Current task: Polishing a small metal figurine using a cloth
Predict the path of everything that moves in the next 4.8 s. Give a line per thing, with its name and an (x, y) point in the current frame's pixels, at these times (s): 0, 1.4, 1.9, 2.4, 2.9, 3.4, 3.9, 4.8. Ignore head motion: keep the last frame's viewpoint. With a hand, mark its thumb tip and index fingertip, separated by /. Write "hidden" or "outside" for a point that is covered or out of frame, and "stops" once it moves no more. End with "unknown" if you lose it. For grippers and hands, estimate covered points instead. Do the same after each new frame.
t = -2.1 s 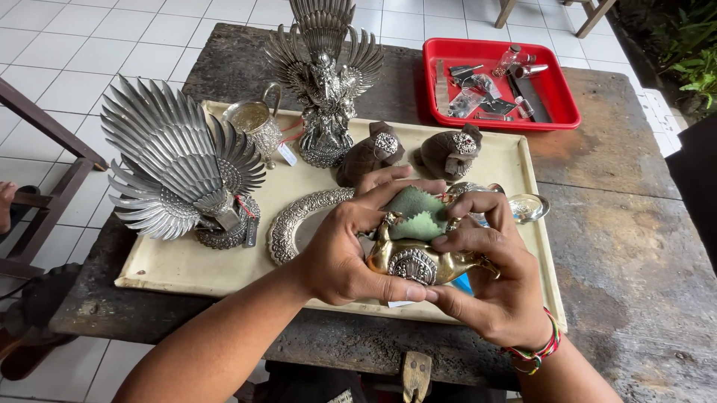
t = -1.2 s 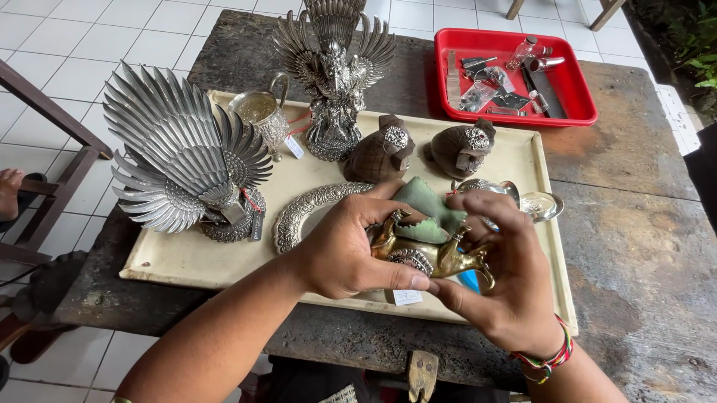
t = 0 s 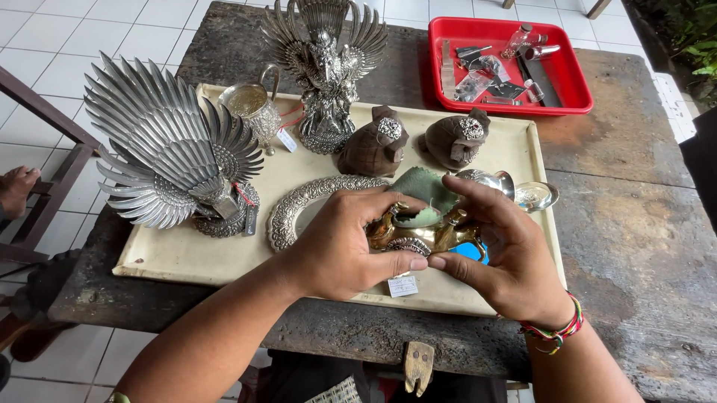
gold animal figurine: (417, 237) (426, 284) (429, 271) (443, 238) (435, 234) (401, 204) (421, 236) (422, 235)
green polishing cloth: (423, 197) (442, 243) (439, 235) (470, 187) (451, 189) (430, 196) (442, 209) (441, 197)
left hand: (426, 263)/(425, 215) (457, 316)/(460, 227) (432, 300)/(462, 235) (435, 246)/(446, 211) (433, 251)/(415, 226) (423, 227)/(387, 181) (446, 270)/(422, 177) (435, 255)/(420, 212)
right hand: (434, 262)/(450, 181) (447, 287)/(432, 234) (457, 271)/(453, 242) (462, 241)/(466, 211) (459, 253)/(516, 151) (422, 241)/(437, 219) (429, 268)/(440, 241) (456, 246)/(448, 239)

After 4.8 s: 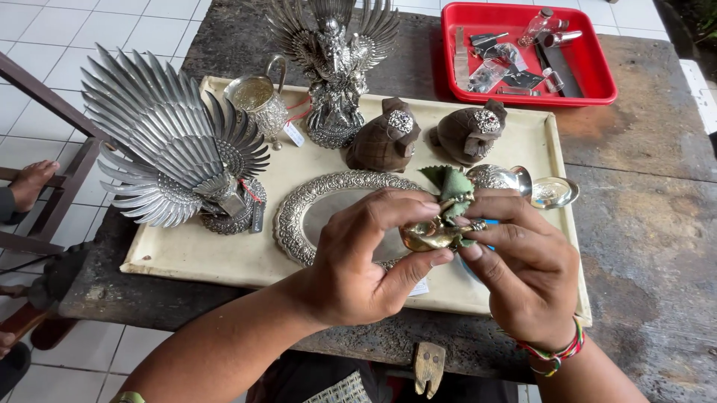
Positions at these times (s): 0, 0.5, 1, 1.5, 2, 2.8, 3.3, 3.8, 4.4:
gold animal figurine: (431, 235) (404, 211) (407, 224) (400, 233) (404, 246) (393, 230) (406, 209) (400, 224) (405, 232)
green polishing cloth: (451, 195) (458, 209) (439, 238) (457, 219) (436, 247) (435, 240) (438, 204) (432, 218) (434, 228)
left hand: (445, 257)/(430, 212) (415, 232)/(413, 191) (424, 236)/(428, 185) (404, 216)/(417, 189) (404, 227)/(425, 189) (404, 212)/(405, 200) (420, 170)/(415, 163) (409, 184)/(413, 177) (412, 195)/(415, 184)
right hand: (467, 246)/(459, 238) (508, 218)/(495, 201) (446, 249)/(455, 243) (488, 234)/(473, 226) (433, 274)/(446, 262) (442, 239)/(451, 220) (434, 201)/(434, 186) (441, 207)/(434, 200) (438, 219)/(444, 218)

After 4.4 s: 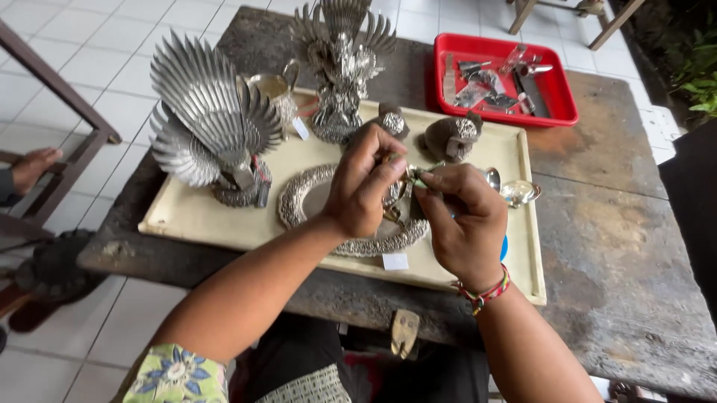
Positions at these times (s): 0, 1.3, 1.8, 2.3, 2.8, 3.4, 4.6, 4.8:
gold animal figurine: (394, 190) (389, 190) (390, 189) (394, 192) (391, 185) (382, 181) (388, 187) (392, 189)
left hand: (401, 158)/(404, 155) (392, 155)/(398, 156) (393, 150)/(398, 148) (397, 154)/(402, 153) (394, 151)/(400, 150) (383, 142)/(388, 143) (394, 155)/(394, 155) (395, 161)/(399, 154)
right hand: (422, 183)/(426, 181) (418, 185)/(417, 173) (425, 183)/(416, 186) (423, 182)/(410, 197) (418, 177)/(413, 201) (421, 175)/(420, 162) (413, 192)/(416, 198) (418, 185)/(433, 216)

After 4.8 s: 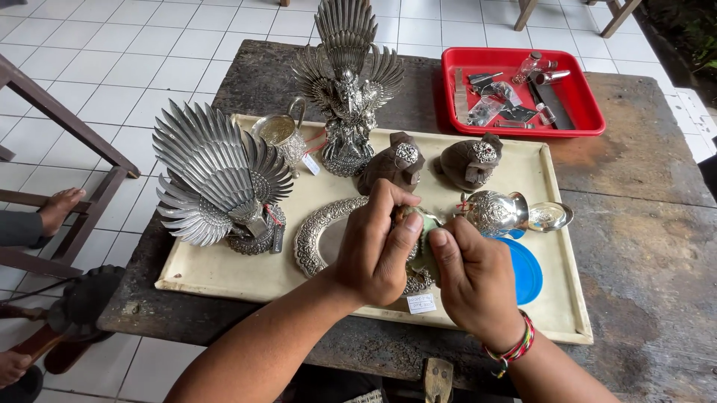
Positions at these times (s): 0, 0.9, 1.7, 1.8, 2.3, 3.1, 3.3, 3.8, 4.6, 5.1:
gold animal figurine: (411, 246) (400, 238) (398, 252) (398, 254) (407, 256) (394, 241) (392, 241) (394, 234) (399, 239) (404, 247)
green polishing cloth: (426, 241) (475, 208) (436, 245) (441, 248) (445, 247) (447, 221) (424, 244) (402, 264) (410, 263) (408, 272)
left hand: (413, 219)/(416, 206) (391, 199)/(403, 200) (400, 196)/(421, 208) (407, 201)/(431, 214) (409, 203)/(428, 213) (380, 187)/(408, 195) (376, 190)/(397, 194) (384, 194)/(407, 198) (383, 200)/(406, 203) (393, 204)/(424, 215)
right hand: (438, 234)/(456, 266) (507, 202)/(485, 225) (452, 234)/(447, 230) (446, 249)/(442, 232) (454, 237)/(451, 244) (473, 212)/(437, 205) (444, 241)/(415, 258) (414, 265)/(405, 262) (411, 262)/(418, 242) (414, 267)/(428, 235)

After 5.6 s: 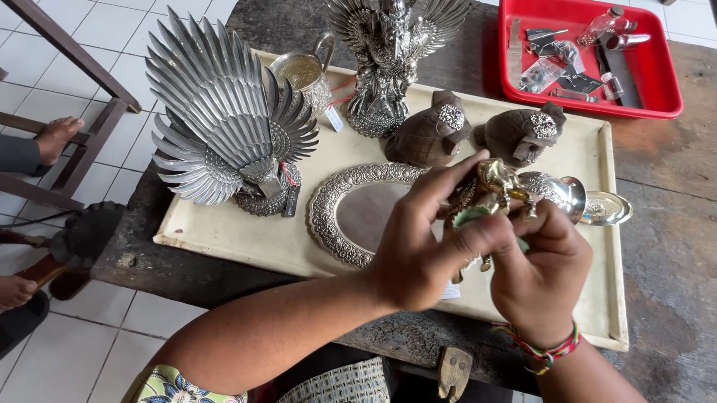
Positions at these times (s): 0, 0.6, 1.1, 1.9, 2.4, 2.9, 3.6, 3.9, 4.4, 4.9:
gold animal figurine: (487, 195) (487, 213) (477, 190) (472, 193) (477, 192) (489, 206) (447, 156) (439, 140) (451, 153) (444, 144)
green polishing cloth: (476, 219) (483, 229) (474, 200) (480, 216) (497, 212) (529, 221) (464, 208) (449, 199) (478, 195) (463, 189)
left hand: (494, 222)/(484, 153) (497, 250)/(494, 169) (491, 197)/(476, 223) (477, 193)/(472, 175) (481, 195)/(467, 188) (497, 225)/(472, 202) (464, 164)/(433, 147) (458, 146)/(422, 137) (474, 163)/(439, 142) (464, 151)/(440, 143)
right hand: (493, 217)/(513, 248) (523, 226)/(520, 238) (505, 211)/(510, 219) (491, 222)/(498, 221) (478, 224)/(471, 192) (514, 236)/(493, 169) (464, 259)/(479, 173) (453, 263)/(456, 174) (497, 225)/(446, 177) (471, 236)/(467, 165)

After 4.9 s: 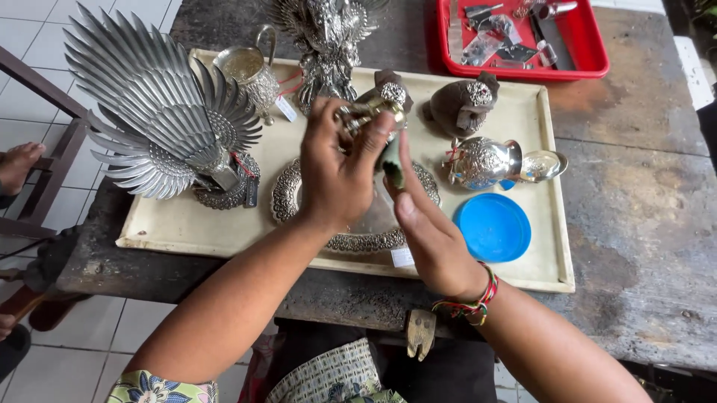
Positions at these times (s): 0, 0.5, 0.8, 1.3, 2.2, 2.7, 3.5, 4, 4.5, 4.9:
gold animal figurine: (369, 119) (392, 139) (370, 120) (387, 127) (360, 160) (362, 158) (363, 162) (357, 147) (360, 135) (361, 138)
green polishing cloth: (391, 159) (425, 147) (391, 165) (406, 137) (386, 151) (382, 169) (385, 153) (372, 163) (362, 177) (378, 157)
left hand: (383, 122)/(368, 119) (405, 142)/(387, 129) (384, 123)/(363, 117) (394, 124)/(391, 112) (346, 100)/(385, 131) (362, 108)/(365, 147) (368, 115)/(362, 152) (355, 103)/(352, 137) (350, 98)/(343, 134) (352, 103)/(342, 137)
right hand: (398, 199)/(398, 138) (414, 181)/(419, 116) (376, 213)/(404, 137) (386, 205)/(426, 111) (386, 229)/(379, 145) (386, 223)/(375, 158) (375, 219)/(378, 155) (374, 215)/(375, 145) (359, 227)/(350, 169) (363, 232)/(356, 166)

